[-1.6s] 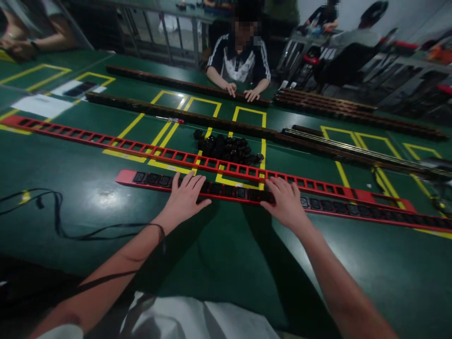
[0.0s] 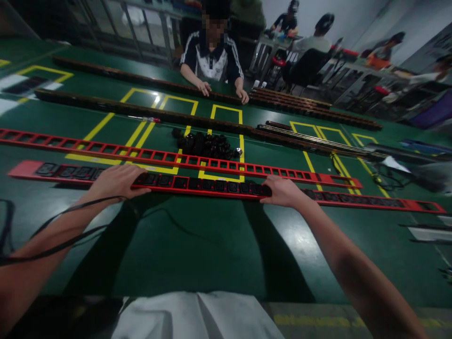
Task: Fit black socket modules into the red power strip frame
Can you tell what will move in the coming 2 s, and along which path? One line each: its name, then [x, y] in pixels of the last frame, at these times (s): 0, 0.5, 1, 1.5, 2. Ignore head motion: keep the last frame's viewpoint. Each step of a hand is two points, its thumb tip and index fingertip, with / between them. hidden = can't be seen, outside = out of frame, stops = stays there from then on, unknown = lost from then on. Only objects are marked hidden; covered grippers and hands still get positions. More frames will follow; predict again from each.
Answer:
red power strip frame: [222, 187] [191, 192] [199, 189] [208, 208] [208, 208]
red power strip frame: [180, 161] [180, 161] [180, 161] [186, 161] [197, 173]
row of black socket modules: [215, 186] [183, 188] [194, 186] [201, 207] [201, 207]
left hand: [152, 188]/[145, 175] [95, 188]/[92, 168] [169, 196]/[169, 177] [157, 169]/[156, 150] [155, 174]/[154, 161]
right hand: [263, 200]/[264, 189] [216, 201]/[223, 190] [202, 196]/[210, 187] [226, 181]/[229, 166] [252, 189]/[253, 178]

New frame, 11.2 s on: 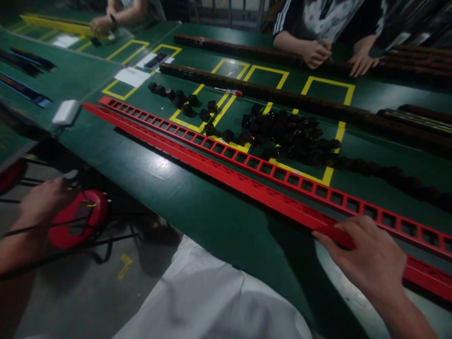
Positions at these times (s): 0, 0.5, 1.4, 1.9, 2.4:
red power strip frame: [258, 193] [263, 187] [249, 179] [256, 183] [269, 186]
right hand: [316, 228]/[329, 231] [294, 210]/[307, 211] [279, 204]/[286, 197] [282, 207]/[286, 202] [299, 213]/[306, 214]

